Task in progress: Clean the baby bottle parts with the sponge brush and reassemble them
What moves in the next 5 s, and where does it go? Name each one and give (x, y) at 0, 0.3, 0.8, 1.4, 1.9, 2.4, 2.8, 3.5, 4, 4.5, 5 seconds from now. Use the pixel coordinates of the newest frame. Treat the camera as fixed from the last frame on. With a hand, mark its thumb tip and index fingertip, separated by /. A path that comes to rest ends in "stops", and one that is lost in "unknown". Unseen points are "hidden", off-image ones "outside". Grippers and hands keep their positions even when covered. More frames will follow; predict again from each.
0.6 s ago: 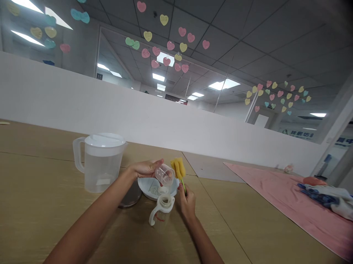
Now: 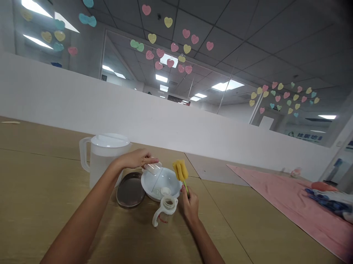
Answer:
clear bottle cap: (154, 167) (144, 168) (141, 174) (135, 176) (134, 176) (134, 182) stops
straw with white weight: hidden (134, 177) (131, 181) (123, 180) (127, 183) hidden hidden hidden hidden hidden hidden
clear silicone nipple: (157, 191) (157, 191) (157, 191) (157, 191) (157, 191) (157, 191) (157, 191) (165, 166) (170, 159) (158, 159) (155, 157)
left hand: (161, 161)/(149, 167) (155, 163)/(141, 165) (155, 167)/(139, 174) (152, 166)/(137, 174) (141, 175)/(139, 171) (136, 185)/(139, 180) (153, 181)/(156, 173) (164, 172)/(164, 171) (170, 161)/(170, 157) (154, 160)/(163, 159) (157, 161)/(158, 161)

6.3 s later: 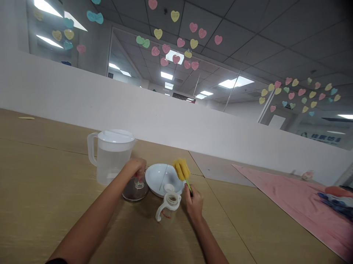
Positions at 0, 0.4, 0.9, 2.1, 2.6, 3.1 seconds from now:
white screw collar ring: (169, 188) (169, 188) (170, 187) (173, 157) (160, 155) (144, 164)
left hand: (139, 184)/(139, 178) (158, 174)/(158, 174) (166, 192)/(164, 192) (172, 152)/(169, 158) (166, 158)/(159, 159) (139, 179)/(150, 161)

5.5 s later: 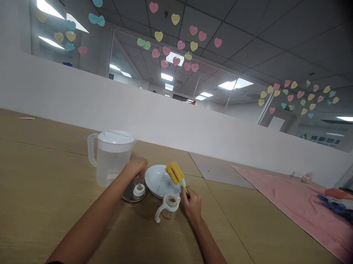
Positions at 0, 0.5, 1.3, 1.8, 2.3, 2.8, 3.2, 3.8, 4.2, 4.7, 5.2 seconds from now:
yellow sponge brush: (179, 180) (184, 179) (191, 176) (182, 176) (182, 175) (180, 176) (180, 176) (180, 178) (179, 178) (178, 178) (178, 181)
baby bottle with white handles: (169, 207) (170, 209) (169, 172) (164, 162) (163, 157) (162, 159) (161, 160) (161, 161) (160, 162) (160, 162) (160, 164)
left hand: (145, 184)/(142, 179) (171, 225)/(177, 202) (168, 181)/(175, 167) (165, 168)/(172, 157) (164, 163)/(176, 159) (164, 166)/(174, 163) (164, 166)/(174, 164) (164, 166)/(172, 166) (164, 166)/(171, 167) (165, 168)/(171, 168) (167, 171)/(172, 172)
right hand: (182, 189)/(183, 197) (184, 187)/(185, 197) (191, 185)/(188, 193) (188, 185)/(185, 190) (188, 185)/(188, 184) (187, 185)/(189, 184) (188, 185)/(190, 184) (187, 185)/(189, 184) (187, 185)/(188, 184) (185, 186)/(187, 185) (183, 187)/(185, 186)

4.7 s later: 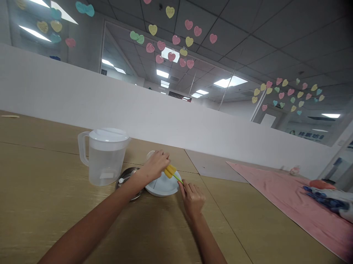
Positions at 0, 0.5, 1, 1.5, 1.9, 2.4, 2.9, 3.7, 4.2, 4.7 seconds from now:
yellow sponge brush: (174, 175) (174, 177) (177, 180) (165, 168) (174, 174) (173, 172) (187, 175) (183, 176) (180, 176) (181, 180)
baby bottle with white handles: (156, 159) (156, 162) (160, 164) (166, 171) (161, 162) (155, 156) (155, 155) (172, 198) (170, 203) (166, 206)
left hand: (161, 166)/(167, 166) (162, 169)/(168, 169) (166, 173)/(171, 173) (172, 182)/(177, 182) (163, 168)/(174, 165) (157, 161)/(168, 159) (154, 161)/(166, 161) (174, 199)/(191, 178) (167, 211)/(184, 202) (159, 180)/(160, 180)
right hand: (181, 182)/(183, 181) (179, 183)/(181, 182) (179, 183)/(181, 182) (179, 184)/(180, 183) (181, 182)/(182, 181) (182, 182)/(184, 182) (192, 185)/(190, 185) (183, 191)/(184, 190) stops

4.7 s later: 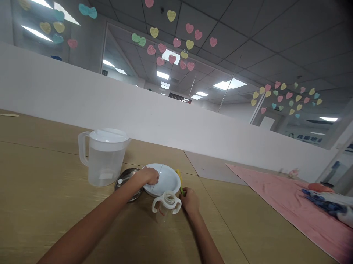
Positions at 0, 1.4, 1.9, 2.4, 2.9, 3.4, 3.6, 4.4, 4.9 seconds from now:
clear silicone nipple: hidden hidden hidden (152, 165) (157, 182) (156, 182) (155, 183) (157, 187) (156, 187)
thin wire straw brush: hidden (177, 181) (175, 183) (183, 181) (178, 191) (170, 192) (170, 201) stops
left hand: (158, 181)/(159, 182) (125, 178)/(134, 166) (126, 178)/(131, 175) (146, 165)/(150, 165) (153, 185)/(155, 188) (153, 185)/(155, 190) (153, 184)/(156, 189) (155, 185)/(159, 188) (155, 186)/(159, 188)
right hand: (183, 195)/(182, 191) (191, 175)/(186, 182) (189, 176)/(185, 182) (196, 177)/(189, 181) (185, 193)/(178, 192) (180, 204)/(171, 203) (174, 215)/(167, 211) (174, 209)/(168, 213) (172, 209)/(166, 211)

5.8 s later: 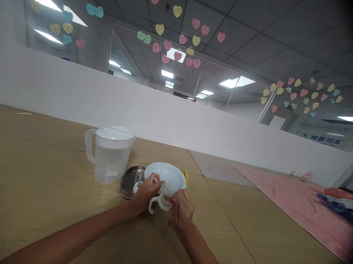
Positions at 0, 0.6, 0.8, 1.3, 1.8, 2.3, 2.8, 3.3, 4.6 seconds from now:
right hand: (175, 199)/(170, 205) (179, 206)/(172, 201) (185, 211)/(177, 209) (179, 204)/(171, 206) (175, 198)/(167, 197) (181, 203)/(178, 197) (178, 200)/(176, 193) (175, 198)/(173, 195) (170, 198)/(168, 198)

